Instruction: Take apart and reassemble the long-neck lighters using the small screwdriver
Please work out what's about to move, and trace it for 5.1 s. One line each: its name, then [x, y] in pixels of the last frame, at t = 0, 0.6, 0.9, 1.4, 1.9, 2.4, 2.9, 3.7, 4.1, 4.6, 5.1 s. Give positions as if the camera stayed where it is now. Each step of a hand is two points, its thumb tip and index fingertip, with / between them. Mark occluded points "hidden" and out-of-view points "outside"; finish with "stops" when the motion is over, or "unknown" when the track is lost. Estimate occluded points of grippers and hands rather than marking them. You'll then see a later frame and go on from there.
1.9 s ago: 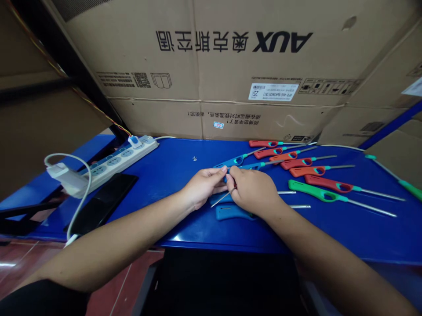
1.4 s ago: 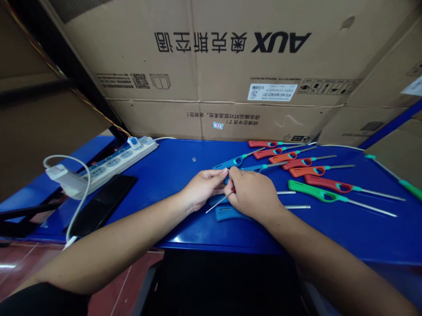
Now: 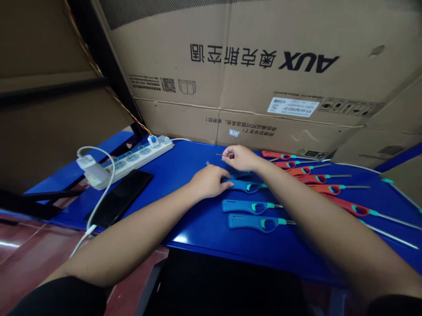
small screwdriver with purple and red handle: [230, 155] [230, 147] [291, 153] [293, 171] [298, 172] [305, 163] [283, 185] [269, 173] [267, 160] [260, 166] [264, 160]
blue long-neck lighter: [249, 187] [249, 186] [246, 187] [235, 181] [240, 185] [249, 185] stops
blue long-neck lighter: [258, 207] [258, 207] [258, 207] [258, 207] [258, 207] [259, 207] [269, 201] [249, 183] [253, 179] [252, 170] [251, 167]
blue long-neck lighter: [247, 174] [247, 174] [244, 170] [238, 170] [243, 174] [249, 175] stops
left hand: [234, 185]/[232, 184] [238, 189]/[241, 172] [231, 187]/[233, 175] [230, 192]/[234, 173] [235, 193]/[238, 179] [234, 210]/[233, 195] [238, 200]/[244, 189] [246, 194]/[247, 181] [245, 187]/[244, 180] [238, 177]/[239, 162] [235, 173]/[235, 159]
right hand: [223, 160]/[223, 160] [225, 154]/[223, 151] [274, 152]/[283, 162] [285, 172]/[277, 163] [288, 171]/[288, 164] [299, 167]/[297, 160] [284, 182]/[282, 185] [257, 176]/[259, 178] [249, 160]/[244, 155] [260, 156]/[252, 149] [261, 161]/[252, 139]

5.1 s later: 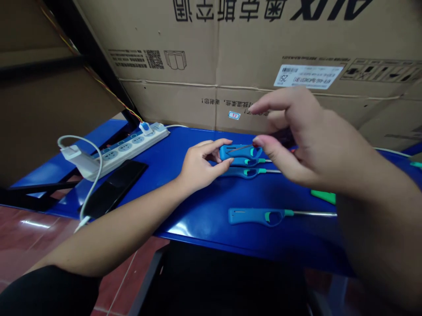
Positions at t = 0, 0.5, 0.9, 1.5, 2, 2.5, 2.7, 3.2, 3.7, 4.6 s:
small screwdriver with purple and red handle: [262, 140] [254, 138] [252, 138] [252, 139] [216, 228] [243, 169] [255, 141] [262, 134] [263, 134] [262, 142]
blue long-neck lighter: [251, 152] [249, 151] [248, 152] [248, 152] [242, 149] [251, 153] [249, 153] stops
right hand: [260, 143]/[248, 115] [257, 144]/[247, 112] [254, 141]/[248, 125] [258, 140]/[247, 124] [237, 173]/[234, 170] [214, 238]/[219, 239] [259, 152]/[255, 145] [266, 134]/[267, 128] [268, 136]/[269, 130] [266, 144]/[260, 147]

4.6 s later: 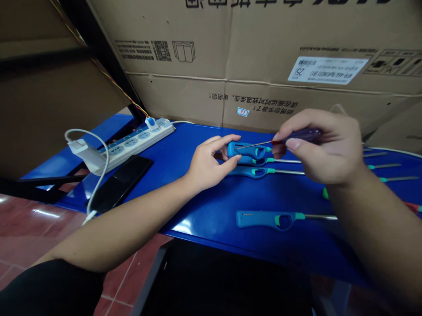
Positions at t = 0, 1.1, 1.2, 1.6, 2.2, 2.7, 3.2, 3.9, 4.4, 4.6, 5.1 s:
small screwdriver with purple and red handle: [277, 141] [281, 139] [283, 134] [258, 158] [258, 160] [262, 181] [256, 165] [257, 161] [259, 168] [259, 179] [270, 160]
blue long-neck lighter: [258, 152] [254, 149] [256, 149] [246, 151] [243, 148] [247, 149] [241, 146] [242, 143] [244, 141] [245, 142] [239, 149]
left hand: [240, 158]/[241, 140] [238, 157]/[240, 138] [239, 157]/[242, 139] [242, 161]/[246, 140] [241, 161]/[248, 143] [241, 164]/[254, 148] [237, 158]/[248, 142] [236, 157]/[249, 141] [237, 158]/[251, 140] [241, 160]/[254, 143] [237, 155]/[247, 139]
right hand: [283, 144]/[276, 147] [290, 142]/[267, 121] [295, 139]/[272, 122] [241, 159]/[241, 156] [245, 160]/[243, 159] [257, 159]/[258, 170] [242, 151]/[246, 160] [244, 162]/[247, 161] [250, 159]/[250, 163] [251, 161]/[256, 167] [248, 156]/[246, 154]

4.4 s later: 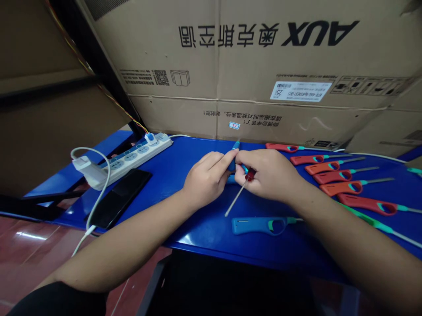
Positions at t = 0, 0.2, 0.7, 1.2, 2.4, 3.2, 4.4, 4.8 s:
small screwdriver with purple and red handle: [249, 176] [250, 186] [258, 168] [257, 184] [217, 234] [224, 149] [287, 235] [283, 165]
blue long-neck lighter: [235, 152] [237, 153] [231, 159] [235, 160] [200, 179] [154, 197] [260, 204] [260, 204]
blue long-neck lighter: [276, 226] [276, 226] [276, 226] [276, 226] [276, 226] [276, 226] [281, 229] [270, 154]
left hand: [229, 168]/[240, 152] [233, 170]/[243, 155] [229, 166]/[237, 151] [232, 169]/[242, 156] [183, 213]/[198, 194] [106, 216]/[93, 197] [239, 237]/[235, 205] [252, 173]/[253, 150]
right hand: [241, 168]/[241, 172] [241, 170]/[246, 175] [238, 166]/[237, 164] [246, 166]/[246, 173] [203, 222]/[199, 215] [215, 155]/[215, 158] [278, 237]/[268, 219] [268, 166]/[264, 146]

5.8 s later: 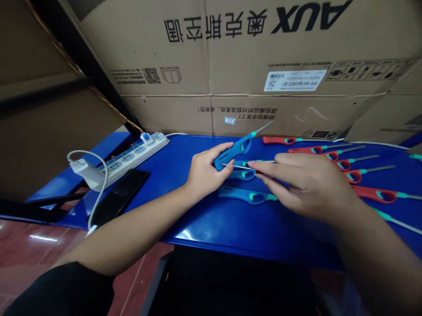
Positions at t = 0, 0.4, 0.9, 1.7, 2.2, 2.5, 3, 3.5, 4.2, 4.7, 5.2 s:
small screwdriver with purple and red handle: [257, 170] [254, 170] [259, 169] [261, 170] [261, 169] [260, 169] [262, 170] [261, 169] [264, 165] [259, 172] [249, 173]
blue long-neck lighter: [244, 145] [237, 143] [236, 145] [234, 151] [235, 151] [235, 150] [235, 151] [235, 150] [235, 150] [236, 153] [236, 143]
right hand: [265, 174]/[251, 166] [259, 170]/[247, 150] [262, 175]/[261, 144] [267, 167]/[266, 155] [266, 168]/[263, 147] [262, 173]/[262, 147] [267, 169]/[263, 149] [266, 172]/[261, 154] [262, 172]/[259, 149] [250, 174]/[248, 173] [234, 179]/[234, 179]

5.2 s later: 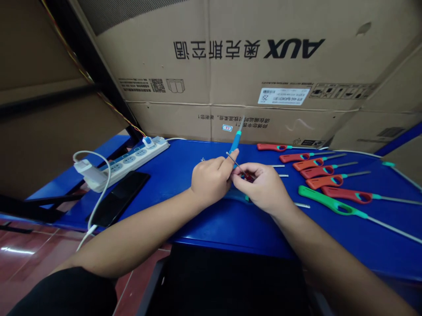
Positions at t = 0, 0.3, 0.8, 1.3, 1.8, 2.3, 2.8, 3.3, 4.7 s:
small screwdriver with purple and red handle: [246, 174] [246, 174] [234, 185] [233, 180] [242, 169] [243, 187] [241, 179] [239, 172] [242, 153]
blue long-neck lighter: [234, 147] [234, 145] [235, 155] [228, 154] [226, 145] [233, 156] [226, 152] [222, 143] [220, 145]
left hand: [230, 169]/[237, 151] [228, 168]/[236, 150] [231, 176]/[240, 158] [227, 171]/[232, 152] [224, 166]/[230, 148] [230, 176]/[238, 157] [226, 172]/[232, 151] [220, 164]/[227, 145] [212, 156]/[217, 141]
right hand: [233, 179]/[232, 179] [232, 178]/[232, 179] [235, 177]/[233, 178] [228, 172]/[230, 174] [226, 174]/[229, 175] [235, 179]/[234, 182] [231, 177]/[228, 174] [226, 172]/[226, 175] [229, 154]/[228, 152]

